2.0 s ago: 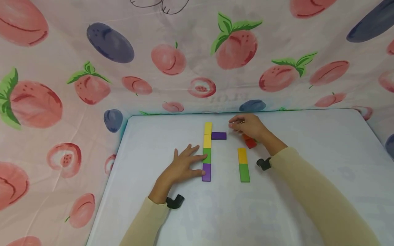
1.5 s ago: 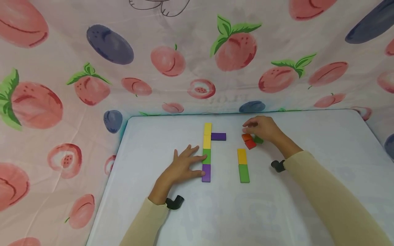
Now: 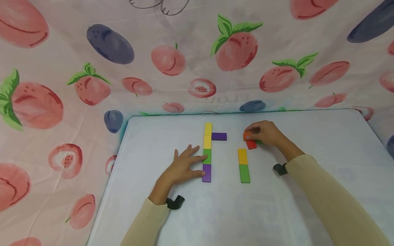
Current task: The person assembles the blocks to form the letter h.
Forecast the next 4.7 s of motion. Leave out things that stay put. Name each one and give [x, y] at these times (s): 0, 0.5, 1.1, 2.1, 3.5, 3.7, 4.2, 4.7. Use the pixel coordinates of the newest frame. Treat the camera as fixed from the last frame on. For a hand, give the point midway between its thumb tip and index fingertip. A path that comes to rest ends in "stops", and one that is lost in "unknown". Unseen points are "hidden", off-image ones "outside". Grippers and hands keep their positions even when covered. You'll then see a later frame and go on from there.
small orange square block: [247, 136] [244, 136] [237, 138] [231, 138] stops
right hand: [247, 135] [243, 134] [237, 135] [231, 135] [235, 135] stops

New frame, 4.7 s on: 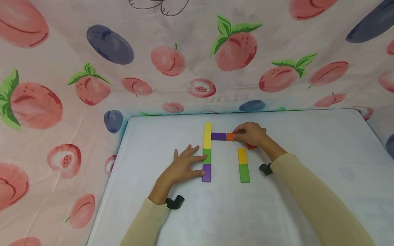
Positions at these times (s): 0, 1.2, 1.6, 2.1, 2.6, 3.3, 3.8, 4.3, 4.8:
small red square block: [251, 147] [251, 147] [251, 147] [251, 147] [251, 145] [251, 144] [252, 145] [250, 142] [246, 139]
right hand: [234, 135] [236, 133] [242, 132] [250, 138] [252, 141] [253, 143] [254, 144] [252, 142] [246, 136]

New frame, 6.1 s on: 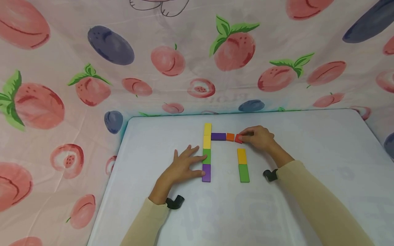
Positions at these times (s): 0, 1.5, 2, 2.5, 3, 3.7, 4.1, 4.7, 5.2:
small green square block: hidden hidden hidden [259, 141] [259, 141] [258, 143] [250, 143] [242, 143] [241, 144]
right hand: [240, 136] [241, 137] [241, 137] [254, 134] [261, 139] [259, 141] [251, 141] [244, 142] [244, 143]

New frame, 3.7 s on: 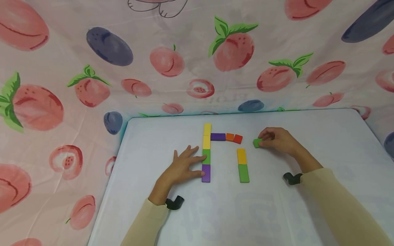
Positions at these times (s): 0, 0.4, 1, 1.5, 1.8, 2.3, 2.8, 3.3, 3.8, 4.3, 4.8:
small green square block: [257, 143] [249, 143] [242, 144] [241, 145] stops
right hand: [259, 141] [251, 141] [244, 142] [243, 144] [243, 144] [243, 146] [243, 145] [244, 146] [241, 152] stops

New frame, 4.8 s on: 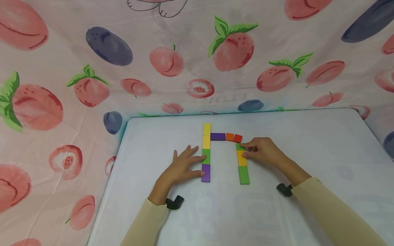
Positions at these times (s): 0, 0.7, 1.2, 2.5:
right hand: [242, 151] [244, 151] [241, 156] [242, 164]

